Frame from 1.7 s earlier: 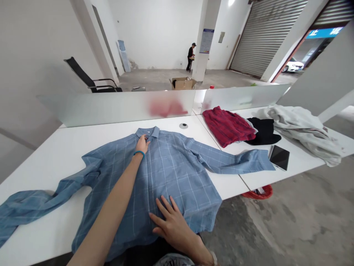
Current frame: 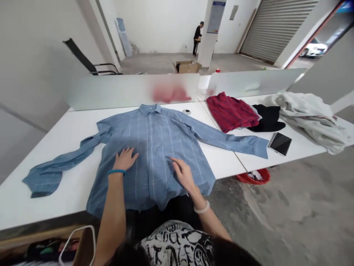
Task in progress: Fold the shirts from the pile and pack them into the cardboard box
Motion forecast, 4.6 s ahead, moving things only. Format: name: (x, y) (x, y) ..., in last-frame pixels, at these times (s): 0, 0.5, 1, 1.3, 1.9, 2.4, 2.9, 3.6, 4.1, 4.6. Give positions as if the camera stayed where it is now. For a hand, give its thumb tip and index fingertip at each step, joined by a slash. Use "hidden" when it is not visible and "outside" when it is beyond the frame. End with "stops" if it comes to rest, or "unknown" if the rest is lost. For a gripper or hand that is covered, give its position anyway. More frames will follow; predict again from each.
blue checked shirt: (150, 151) (150, 151) (150, 151) (149, 149) (155, 145) (163, 150) (162, 154) stops
left hand: (137, 153)/(133, 147) (118, 167)/(113, 163) (166, 163)/(164, 153) (169, 173)/(167, 159) (180, 175)/(180, 161) (196, 180)/(193, 165) (119, 149)/(121, 147) (95, 143)/(91, 148) (34, 136)/(43, 132) (22, 126)/(16, 123)
right hand: (175, 164)/(171, 160) (228, 185)/(226, 183) (257, 148)/(261, 153) (255, 154)/(259, 154) (271, 144)/(278, 141) (255, 93)/(265, 85) (202, 129)/(203, 125) unknown

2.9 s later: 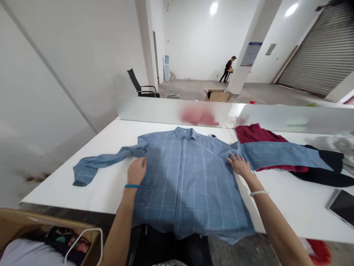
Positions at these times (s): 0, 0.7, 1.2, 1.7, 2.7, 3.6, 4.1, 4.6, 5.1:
left hand: (146, 161)/(148, 159) (129, 150)/(125, 154) (96, 136)/(100, 134) (92, 128)/(89, 125) (55, 141)/(59, 132) (170, 161)/(176, 158) (152, 152)/(154, 147) (150, 154)/(152, 149) (155, 150)/(154, 146)

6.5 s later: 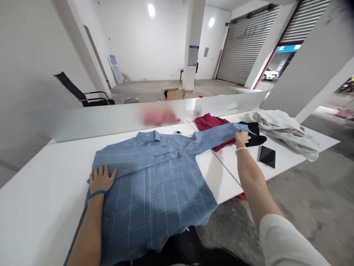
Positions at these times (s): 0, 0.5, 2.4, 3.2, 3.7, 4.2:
right hand: (237, 129)/(236, 128) (171, 126)/(169, 117) (191, 161)/(188, 148) (185, 154)/(186, 148) unknown

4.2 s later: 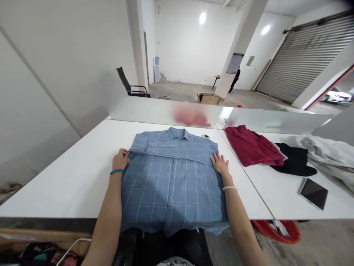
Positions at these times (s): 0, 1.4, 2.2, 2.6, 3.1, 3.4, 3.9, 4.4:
blue checked shirt: (173, 176) (174, 172) (174, 176) (176, 179) (175, 184) (175, 184) (177, 175) (177, 175)
left hand: (129, 153)/(128, 152) (124, 201)/(119, 193) (125, 230)/(107, 222) (125, 239)/(127, 235) (122, 259)/(122, 249) (127, 256)/(125, 256) (162, 204)/(158, 190) (156, 167)/(151, 159)

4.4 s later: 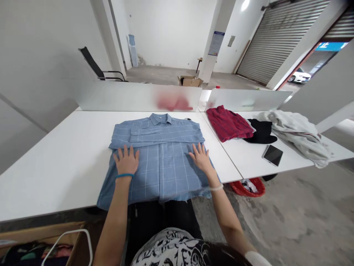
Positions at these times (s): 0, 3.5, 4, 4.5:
blue checked shirt: (160, 157) hidden (162, 150) (159, 136)

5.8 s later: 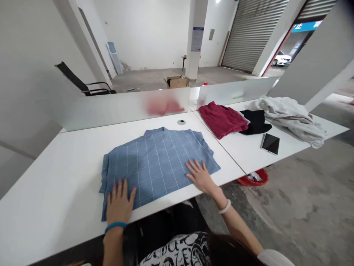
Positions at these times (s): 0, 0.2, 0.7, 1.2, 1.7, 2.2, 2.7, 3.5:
blue checked shirt: (158, 164) (158, 164) (158, 164) (158, 164) (158, 164) (158, 164) (158, 164) (169, 171)
left hand: (134, 190)/(128, 179) (126, 189)/(119, 181) (165, 159)/(164, 151) (143, 150)/(141, 144) (131, 152)/(124, 147) (127, 153)/(120, 149) (131, 157)/(124, 152) (155, 151)/(150, 144)
right hand: (188, 175)/(186, 164) (201, 168)/(201, 158) (163, 165)/(158, 157) (166, 148)/(165, 142) (179, 141)/(179, 136) (189, 140)/(190, 134) (225, 162)/(224, 163) (225, 171)/(224, 173)

